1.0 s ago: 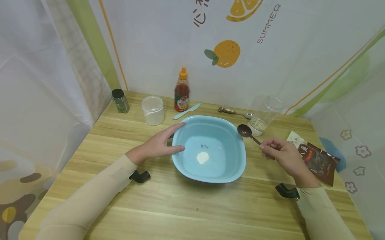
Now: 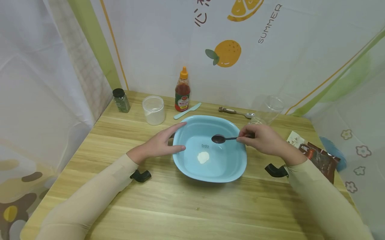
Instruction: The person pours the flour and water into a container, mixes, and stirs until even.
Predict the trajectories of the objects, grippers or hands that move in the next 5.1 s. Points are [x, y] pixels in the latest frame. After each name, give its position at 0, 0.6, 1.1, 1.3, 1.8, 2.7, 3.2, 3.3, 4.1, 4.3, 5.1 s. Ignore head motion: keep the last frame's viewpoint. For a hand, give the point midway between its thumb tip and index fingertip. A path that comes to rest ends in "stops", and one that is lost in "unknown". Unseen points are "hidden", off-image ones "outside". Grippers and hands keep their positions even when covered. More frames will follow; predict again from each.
dark brown spoon: [227, 139] [226, 143] [225, 144] [225, 144] [223, 143] [220, 148] [219, 153] [214, 153] [214, 153] [219, 144] [218, 142]
right hand: [239, 141] [234, 143] [231, 143] [229, 144] [224, 142] [220, 145] [219, 147] [216, 146] [216, 146] [218, 141] [217, 139]

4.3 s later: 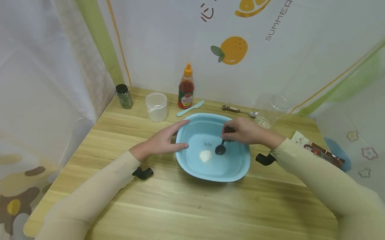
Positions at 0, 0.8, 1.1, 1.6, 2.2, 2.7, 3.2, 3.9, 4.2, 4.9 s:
dark brown spoon: [223, 143] [222, 141] [217, 149] [219, 141] [222, 152] [219, 156] [215, 150] [217, 153] [222, 146] [213, 147]
right hand: [222, 140] [221, 138] [217, 143] [219, 138] [219, 144] [218, 147] [216, 143] [216, 144] [219, 140] [212, 143]

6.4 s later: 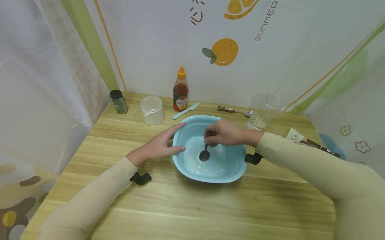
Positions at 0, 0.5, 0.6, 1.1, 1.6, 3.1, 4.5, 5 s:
dark brown spoon: [206, 149] [209, 143] [212, 147] [207, 151] [202, 147] [215, 141] [204, 147] [202, 148]
right hand: [207, 143] [208, 139] [209, 142] [206, 143] [203, 139] [211, 136] [205, 142] [204, 144]

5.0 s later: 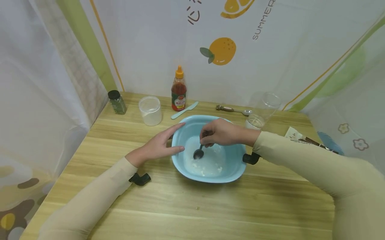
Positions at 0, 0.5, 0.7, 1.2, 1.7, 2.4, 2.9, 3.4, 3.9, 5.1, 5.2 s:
dark brown spoon: [201, 148] [205, 153] [207, 138] [201, 137] [202, 136] [214, 138] [208, 151] [205, 145] [205, 146] [206, 138] [209, 142]
right hand: [203, 143] [204, 144] [205, 135] [201, 133] [200, 133] [212, 134] [208, 146] [202, 143] [200, 141] [205, 135] [206, 137]

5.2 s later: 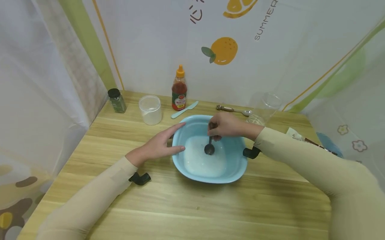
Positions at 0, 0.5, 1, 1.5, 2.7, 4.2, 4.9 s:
dark brown spoon: [210, 142] [205, 154] [201, 149] [196, 145] [194, 146] [200, 142] [202, 131]
right hand: [207, 137] [204, 143] [202, 141] [197, 139] [195, 137] [199, 132] [200, 126]

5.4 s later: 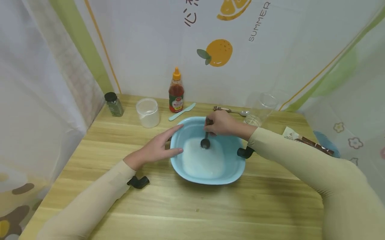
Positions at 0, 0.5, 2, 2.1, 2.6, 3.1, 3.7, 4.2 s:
dark brown spoon: [206, 137] [216, 155] [211, 154] [217, 152] [212, 162] [200, 162] [200, 147] [203, 149]
right hand: [203, 132] [210, 146] [210, 148] [212, 148] [206, 151] [199, 150] [198, 143] [199, 143]

